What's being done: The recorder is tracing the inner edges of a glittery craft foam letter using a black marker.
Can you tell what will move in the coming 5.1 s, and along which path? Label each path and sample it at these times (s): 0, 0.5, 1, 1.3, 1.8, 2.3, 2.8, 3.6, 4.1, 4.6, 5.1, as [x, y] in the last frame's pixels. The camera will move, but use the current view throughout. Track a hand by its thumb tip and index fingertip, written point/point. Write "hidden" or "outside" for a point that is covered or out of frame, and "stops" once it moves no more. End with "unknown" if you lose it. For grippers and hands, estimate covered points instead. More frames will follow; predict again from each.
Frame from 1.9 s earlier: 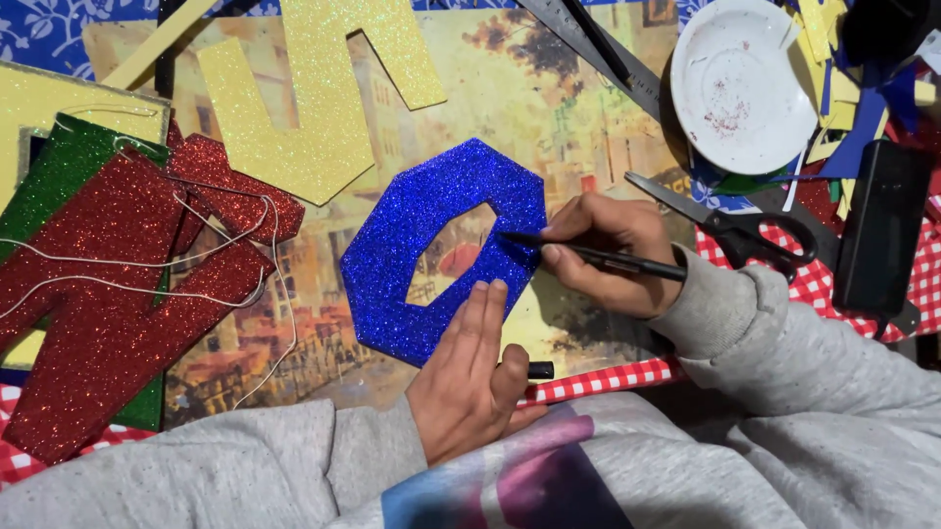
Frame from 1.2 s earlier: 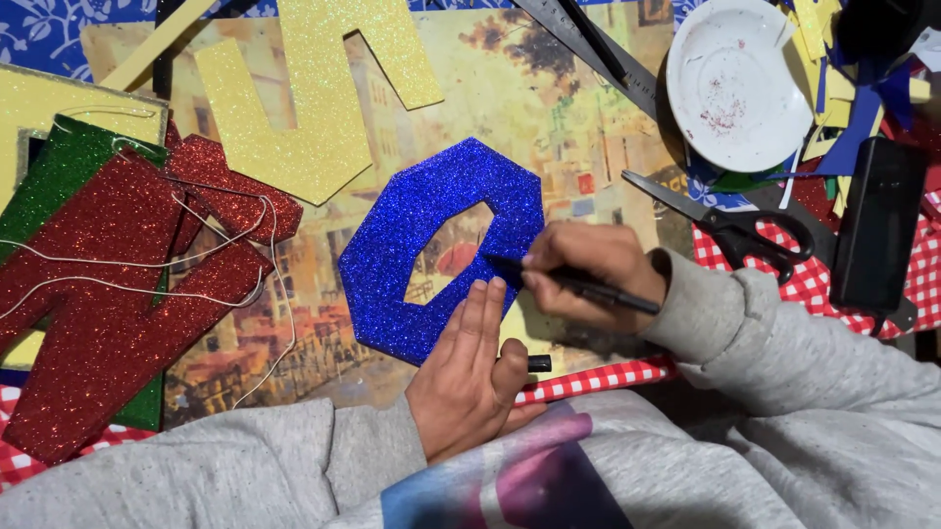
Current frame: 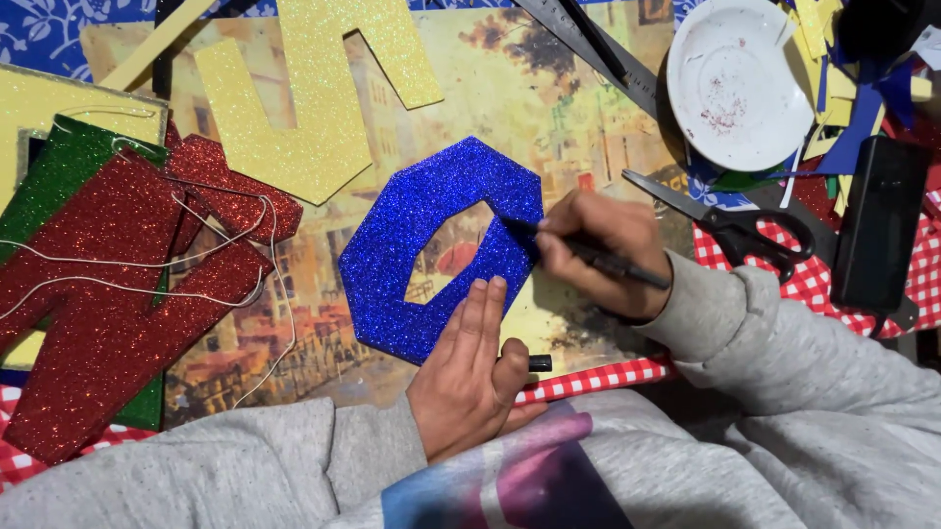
blue glitter foam letter O: [441, 250] [441, 250] [441, 250] [441, 250] [441, 250] [454, 243] [459, 224] [466, 226] stops
black marker pen: [588, 253] [586, 253] [583, 249] [583, 265] [580, 270] [647, 212] [605, 236] [588, 265] [583, 275] [582, 281] [574, 299]
right hand: [544, 272]/[551, 260] [541, 266]/[546, 252] [538, 265]/[544, 253] [538, 266]/[548, 254] [538, 269]/[544, 255] [599, 197]/[608, 195] [568, 230]/[571, 201] [547, 266]/[549, 251] [543, 279]/[549, 265] [542, 285]/[550, 271] [541, 295]/[547, 281]

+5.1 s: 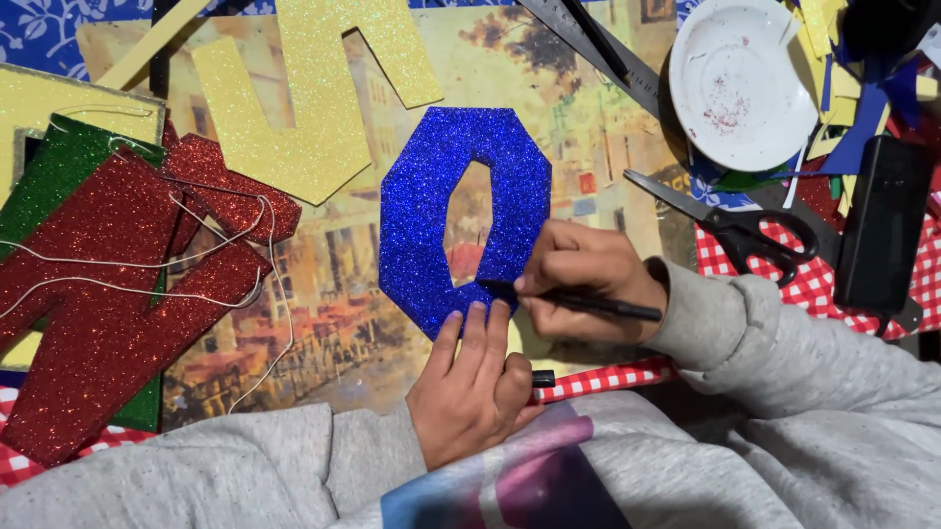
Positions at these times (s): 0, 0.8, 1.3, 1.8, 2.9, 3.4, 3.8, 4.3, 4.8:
blue glitter foam letter O: [466, 222] [466, 222] [466, 222] [466, 222] [431, 215] stops
black marker pen: [570, 300] [577, 289] [573, 296] [583, 270] [581, 280] [575, 293] [575, 284] [574, 297] [573, 298]
black marker cap: [543, 379] [543, 378] [543, 377] [541, 375] [536, 364] stops
right hand: [538, 296]/[543, 282] [540, 290]/[544, 278] [540, 287]/[547, 275] [541, 273]/[549, 261] [534, 283]/[553, 268] [533, 288]/[547, 277] stops

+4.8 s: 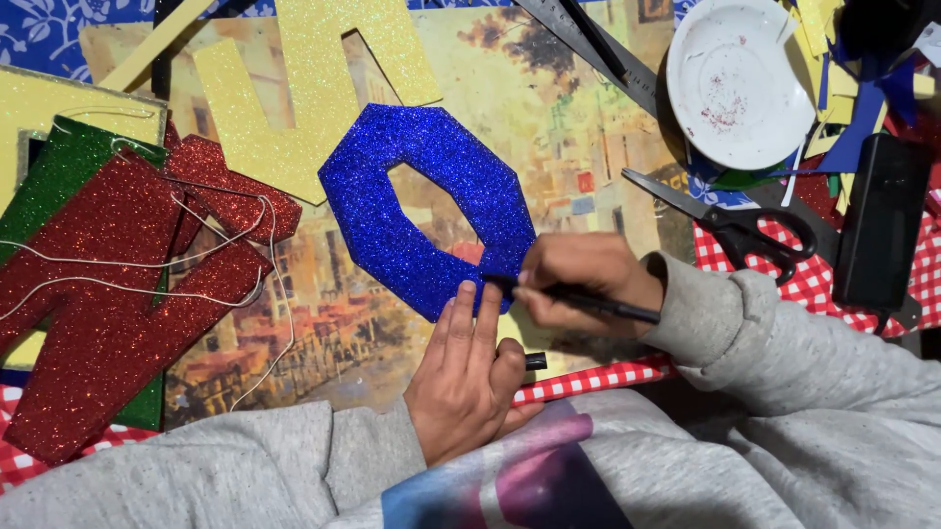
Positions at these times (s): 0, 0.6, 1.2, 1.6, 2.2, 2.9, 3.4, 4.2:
blue glitter foam letter O: [428, 212] [428, 212] [442, 209] [461, 223] [462, 256] [448, 247] stops
black marker pen: [572, 298] [582, 278] [646, 216] [648, 211] [646, 207] [624, 234] [596, 258] [588, 267]
black marker cap: [535, 360] [535, 363] [537, 372] [540, 374] [545, 382] [536, 366] stops
right hand: [532, 290]/[544, 276] [532, 283]/[547, 272] [601, 202]/[622, 207] [606, 188]/[623, 188] [602, 185]/[616, 185] [575, 221]/[587, 220] [544, 258]/[562, 247] [537, 263]/[553, 252]

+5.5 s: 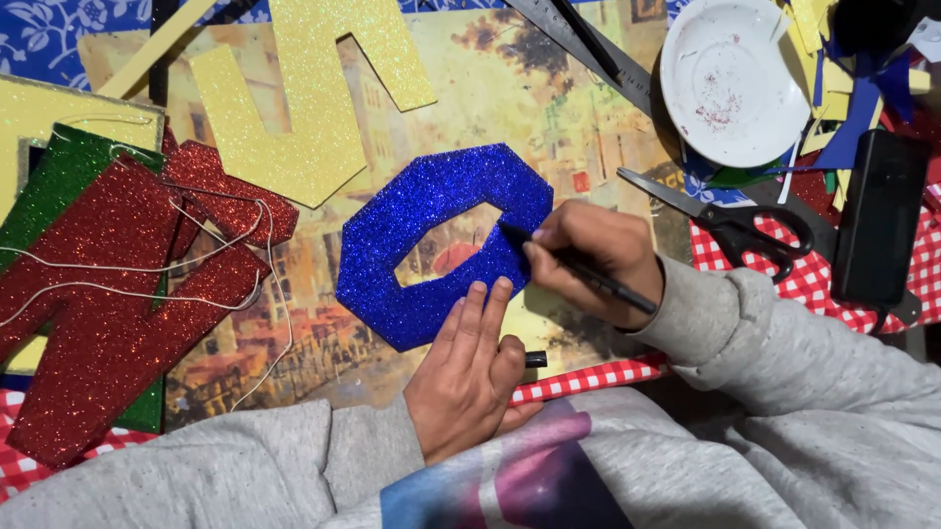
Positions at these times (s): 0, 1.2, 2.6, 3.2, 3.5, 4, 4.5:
blue glitter foam letter O: [444, 245] [456, 240] [457, 223] stops
black marker pen: [578, 267] [637, 233] [578, 246] [584, 234] [580, 224] [584, 233] [578, 243]
black marker cap: [535, 359] [539, 366] [546, 378] stops
right hand: [531, 270]/[545, 256] [574, 223]/[591, 225] [530, 246]/[549, 235] [529, 243]/[544, 237] [529, 242]/[545, 233] [529, 245]/[542, 236] [529, 252]/[540, 243]

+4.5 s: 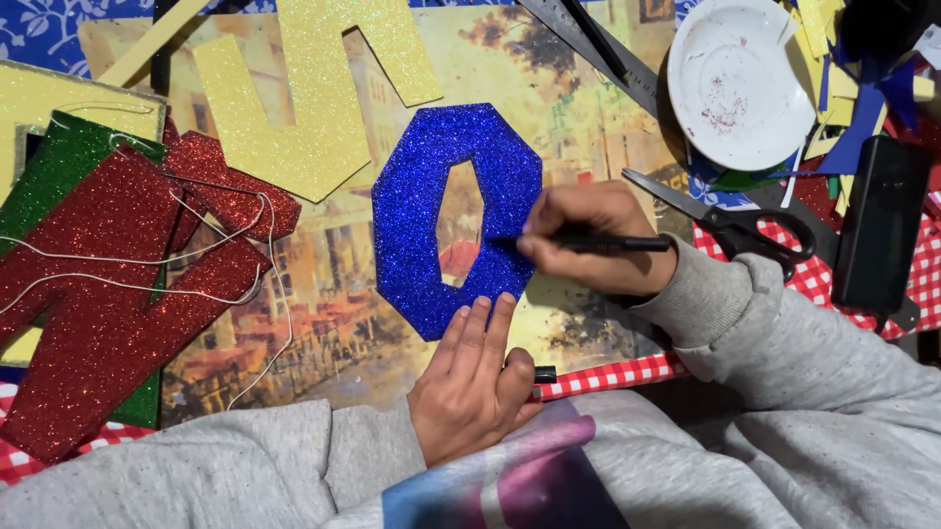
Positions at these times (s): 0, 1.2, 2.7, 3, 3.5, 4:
blue glitter foam letter O: [457, 220] [454, 201] stops
black marker pen: [578, 242] [618, 219] [577, 247] stops
right hand: [529, 252]/[539, 243] [564, 213]/[580, 204] [525, 261]/[541, 253] stops

